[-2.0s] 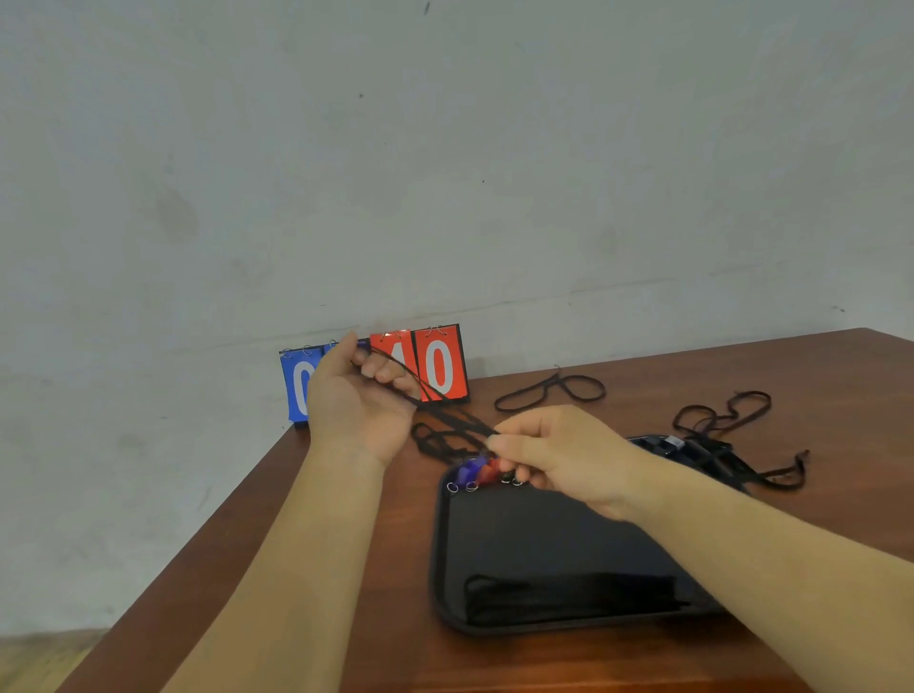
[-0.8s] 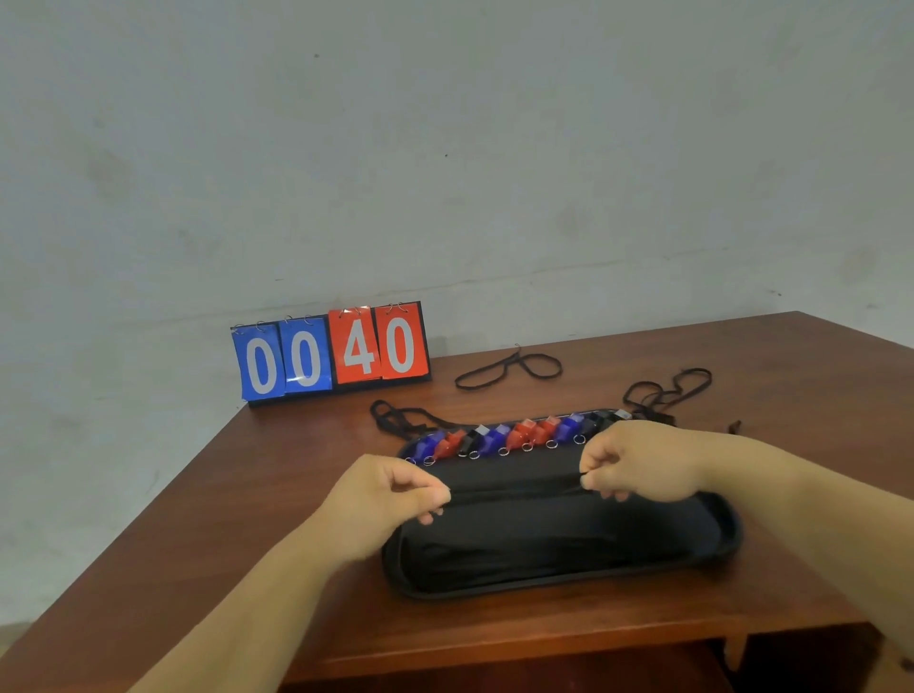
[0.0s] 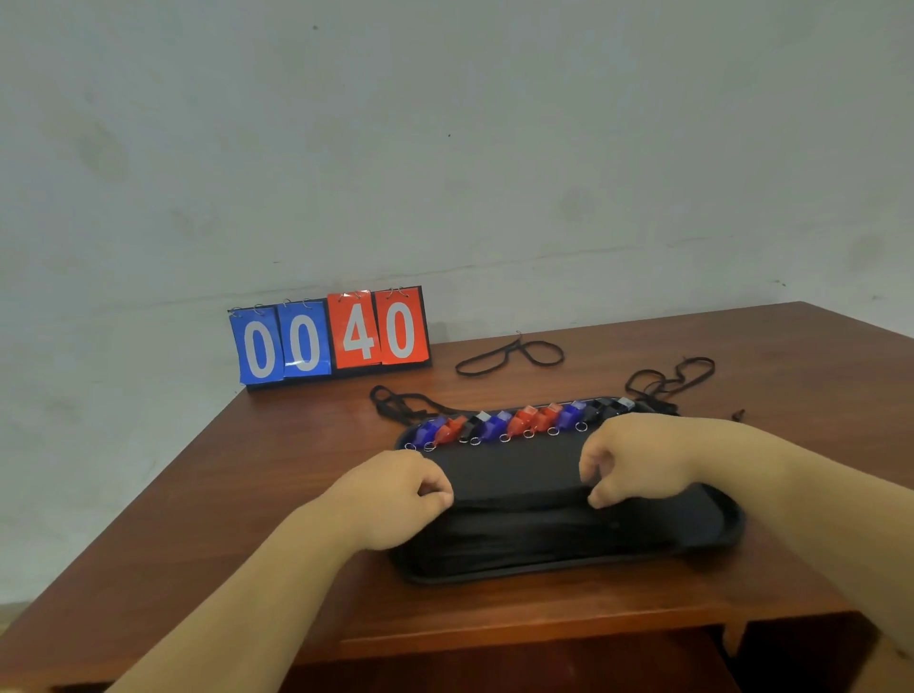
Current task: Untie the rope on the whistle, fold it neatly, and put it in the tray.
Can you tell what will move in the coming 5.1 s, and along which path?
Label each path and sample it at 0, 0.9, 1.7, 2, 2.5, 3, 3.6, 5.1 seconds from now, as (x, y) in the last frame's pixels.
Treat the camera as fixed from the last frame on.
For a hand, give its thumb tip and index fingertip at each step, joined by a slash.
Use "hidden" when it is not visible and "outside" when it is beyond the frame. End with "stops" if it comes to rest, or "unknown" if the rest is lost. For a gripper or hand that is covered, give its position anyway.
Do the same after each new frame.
black lanyard rope: (520, 500) (528, 527) hidden hidden hidden hidden hidden hidden
black lanyard rope: (709, 431) (709, 431) (709, 431) (723, 428) (723, 354) (665, 322) (539, 345) (478, 391)
left hand: (448, 489)/(455, 494) (497, 533)/(496, 507) (620, 441)/(607, 414) (713, 433)/(697, 413) (680, 298)/(686, 314) (553, 250)/(563, 259) (403, 319)/(412, 328) (365, 352)/(378, 343)
right hand: (586, 495)/(578, 483) (566, 505)/(564, 514) (707, 411)/(689, 387) (733, 424)/(728, 431) (759, 366)/(756, 367) (758, 377)/(754, 382) (653, 341)/(650, 346) (577, 383)/(573, 374)

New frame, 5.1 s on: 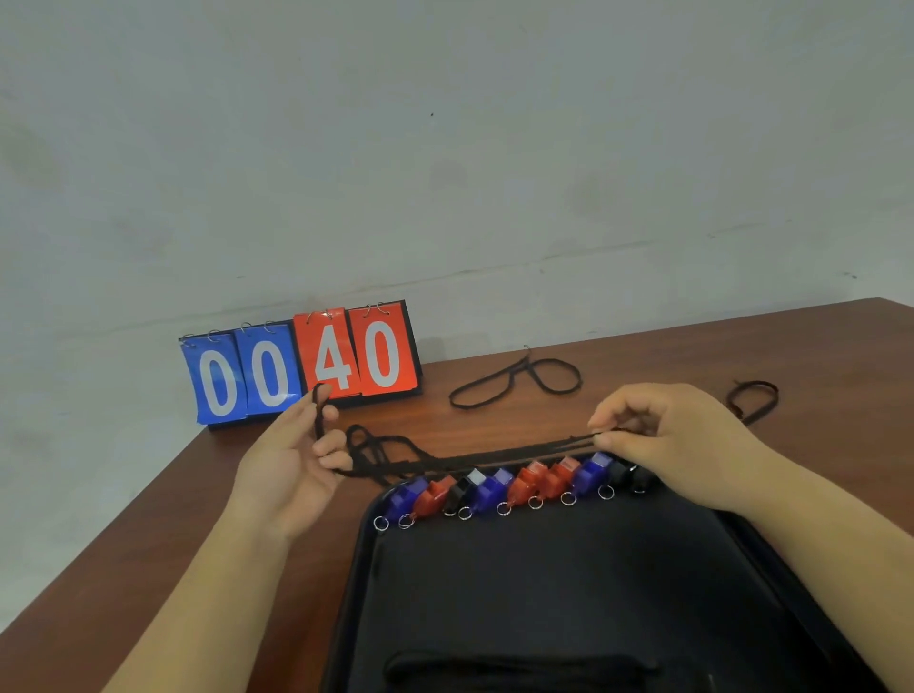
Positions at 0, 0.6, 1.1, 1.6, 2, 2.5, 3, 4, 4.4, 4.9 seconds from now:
black lanyard rope: (460, 460) (489, 565) (492, 573) (500, 570) (511, 453) (504, 543) (506, 630) (510, 631) (510, 631) hidden
black lanyard rope: (748, 404) (748, 404) (748, 404) (748, 404) (748, 404) (748, 404) (748, 404) (748, 404) (748, 404) (822, 419)
left hand: (316, 401)/(334, 388) (479, 506)/(491, 502) (493, 508)/(506, 510) (486, 503)/(497, 484) (438, 466)/(443, 452) (420, 545)/(436, 546) (413, 625)/(424, 621) (446, 552)/(446, 547) (556, 461)/(554, 443) (729, 439)/(676, 442)
right hand: (598, 442)/(592, 433) (551, 523)/(538, 496) (543, 529)/(533, 497) (546, 501)/(552, 497) (581, 441)/(588, 444) (586, 526)/(580, 522) (594, 614)/(585, 614) (583, 546)/(584, 541) (696, 383)/(681, 382) (729, 413)/(717, 415)

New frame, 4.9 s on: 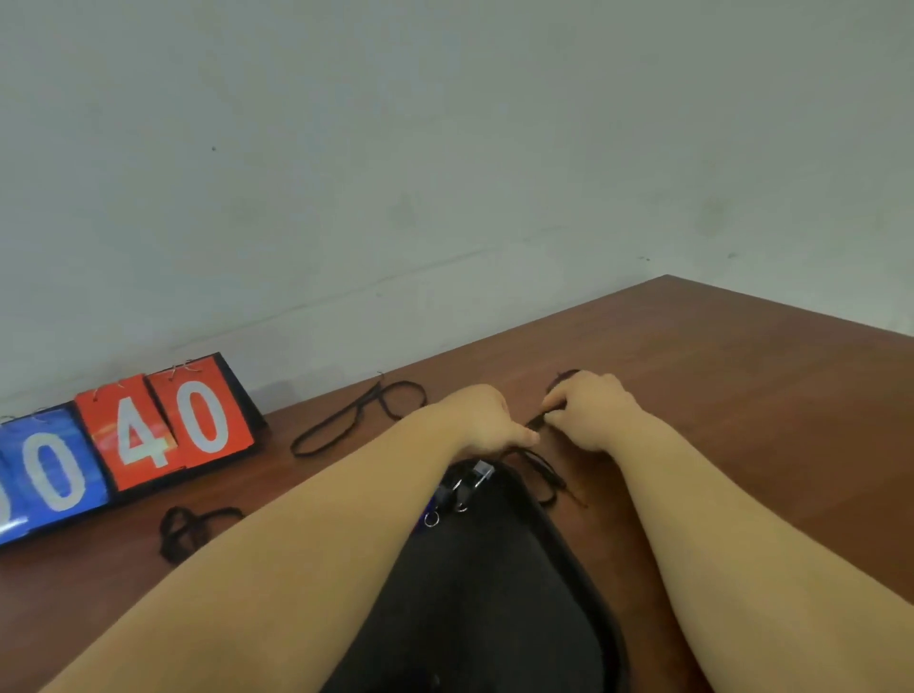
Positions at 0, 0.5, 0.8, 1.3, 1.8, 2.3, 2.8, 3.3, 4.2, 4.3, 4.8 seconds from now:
black lanyard rope: (538, 424) (506, 369) (420, 353) (163, 516) (111, 535) (171, 532) (118, 532) (97, 568) (134, 505) (134, 506) (166, 505)
left hand: (539, 435)/(501, 447) (491, 337)/(489, 347) (414, 305)/(406, 316) (205, 469)/(215, 455) (143, 510)/(148, 498) (162, 497)/(179, 486) (88, 471)/(102, 462) (67, 472)/(79, 467) (28, 494)/(39, 495) (29, 494)/(38, 497) (35, 498)/(58, 490)
right hand: (545, 407)/(540, 409) (547, 354)/(542, 359) (498, 346)/(498, 351) (414, 428)/(416, 407) (435, 413)/(430, 399) (443, 408)/(438, 390) (415, 493)/(402, 475) (382, 452)/(411, 445) (430, 401)/(435, 408) (434, 397)/(437, 401) (428, 408)/(442, 415)

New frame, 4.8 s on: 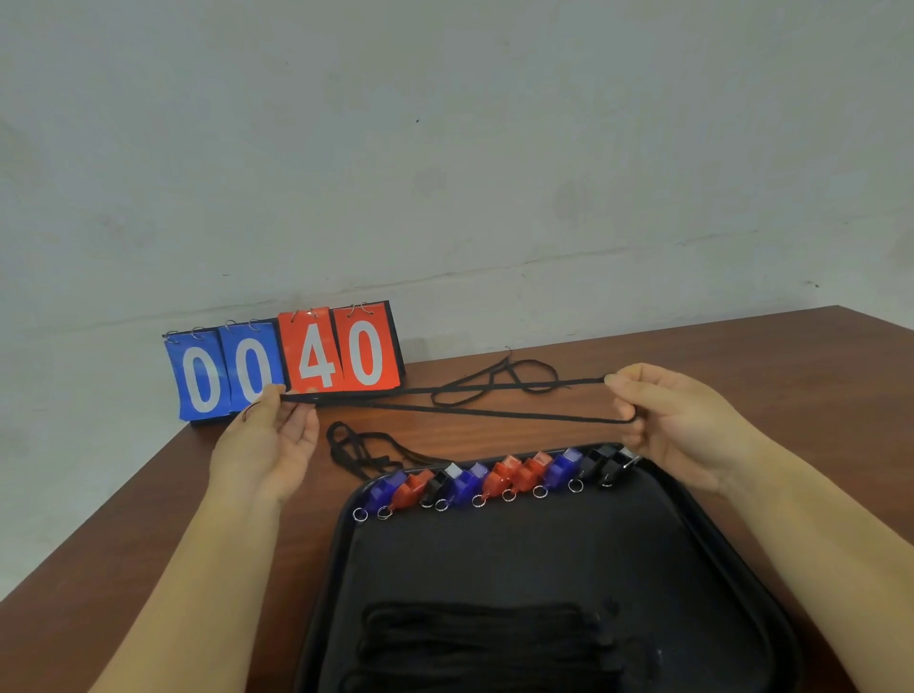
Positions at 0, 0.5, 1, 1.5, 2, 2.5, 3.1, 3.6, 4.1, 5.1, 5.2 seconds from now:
black lanyard rope: (454, 399) (443, 441) (454, 554) (472, 549) (481, 546) (492, 538) (497, 538) (509, 543) (486, 450) (470, 580) (472, 584)
left hand: (276, 383)/(283, 383) (271, 365)/(288, 350) (424, 422)/(427, 405) (473, 453)/(499, 455) (484, 466)/(490, 467) (500, 484)/(503, 480) (501, 480)/(508, 487) (512, 494)/(517, 497) (421, 435)/(424, 427) (386, 586)/(391, 578) (385, 589)/(391, 584)
right hand: (604, 382)/(621, 391) (612, 422)/(592, 406) (562, 476)/(557, 473) (549, 506)/(532, 476) (541, 507)/(524, 468) (539, 481)/(531, 467) (535, 506)/(513, 443) (533, 496)/(530, 477) (558, 454)/(570, 449) (549, 565)/(548, 573) (553, 575)/(553, 581)

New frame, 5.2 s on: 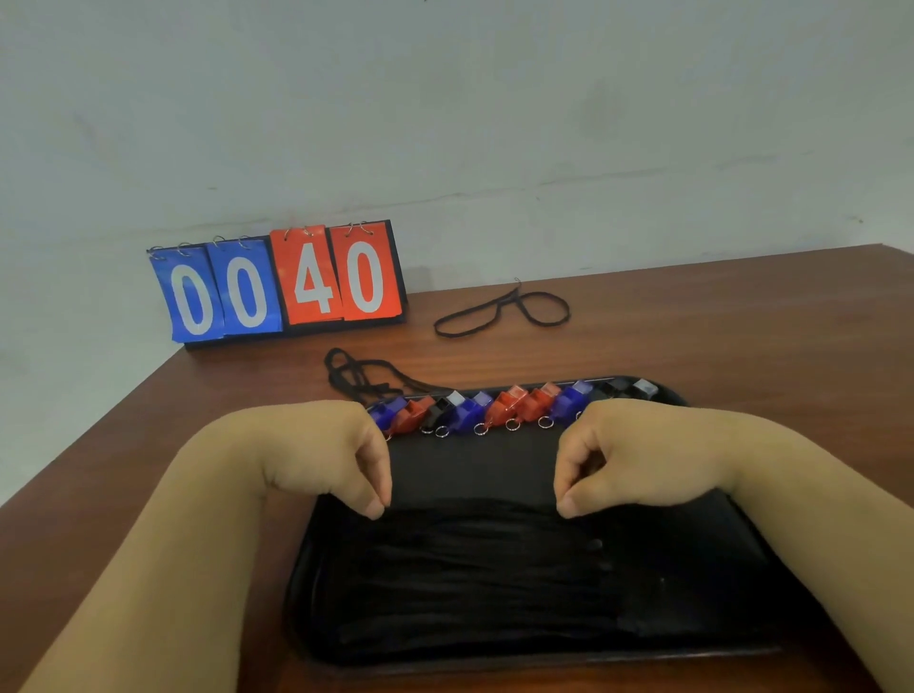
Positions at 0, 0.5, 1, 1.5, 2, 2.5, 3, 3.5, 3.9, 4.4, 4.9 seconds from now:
black lanyard rope: (380, 370) (380, 370) (380, 370) (358, 367) (346, 315) (358, 309) (337, 269) (382, 315) (430, 338) (419, 377) (437, 471)
left hand: (382, 509)/(389, 505) (395, 480)/(388, 489) (335, 366)/(335, 359) (352, 380)/(366, 372) (344, 372)/(320, 355) (346, 356)/(307, 316) (306, 302)/(334, 299) (243, 301)/(256, 289) (285, 324)/(296, 312) (273, 307)/(296, 291) (436, 368)/(448, 375)
right hand: (557, 502)/(556, 508) (547, 472)/(537, 462) (480, 404)/(480, 402) (414, 384)/(435, 384) (395, 272)/(394, 285) (377, 232)/(375, 245) (380, 225)/(383, 234) (520, 326)/(522, 329) (570, 348)/(571, 352) (554, 371)/(568, 374) (521, 413)/(536, 406)

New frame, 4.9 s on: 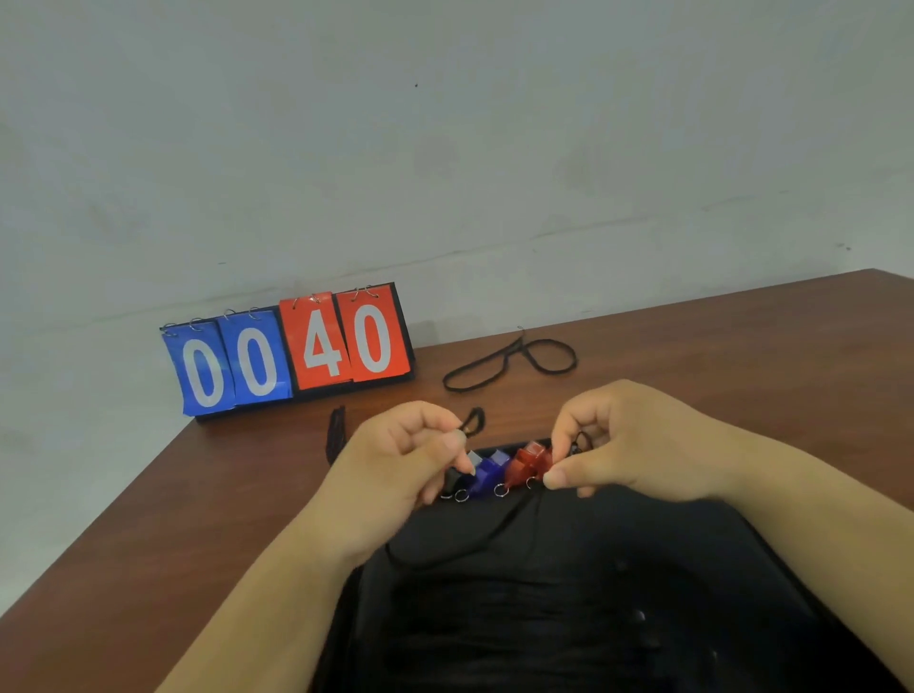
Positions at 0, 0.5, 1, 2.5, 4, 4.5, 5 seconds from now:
black lanyard rope: (464, 546) (482, 545) (492, 538) (501, 545) (484, 568) hidden hidden
black lanyard rope: (336, 437) (336, 437) (336, 437) (336, 437) (336, 437) (336, 437) (279, 472)
left hand: (453, 434)/(467, 441) (479, 458)/(489, 459) (494, 468)/(503, 474) (422, 547)/(426, 549) (361, 462)/(362, 449) (328, 478)/(339, 458) (309, 466)/(303, 468)
right hand: (544, 476)/(558, 467) (545, 480)/(543, 466) (527, 481)/(530, 468) (581, 528)/(581, 529) (523, 476)/(518, 472) (340, 472)/(358, 447) (365, 448)/(377, 458)

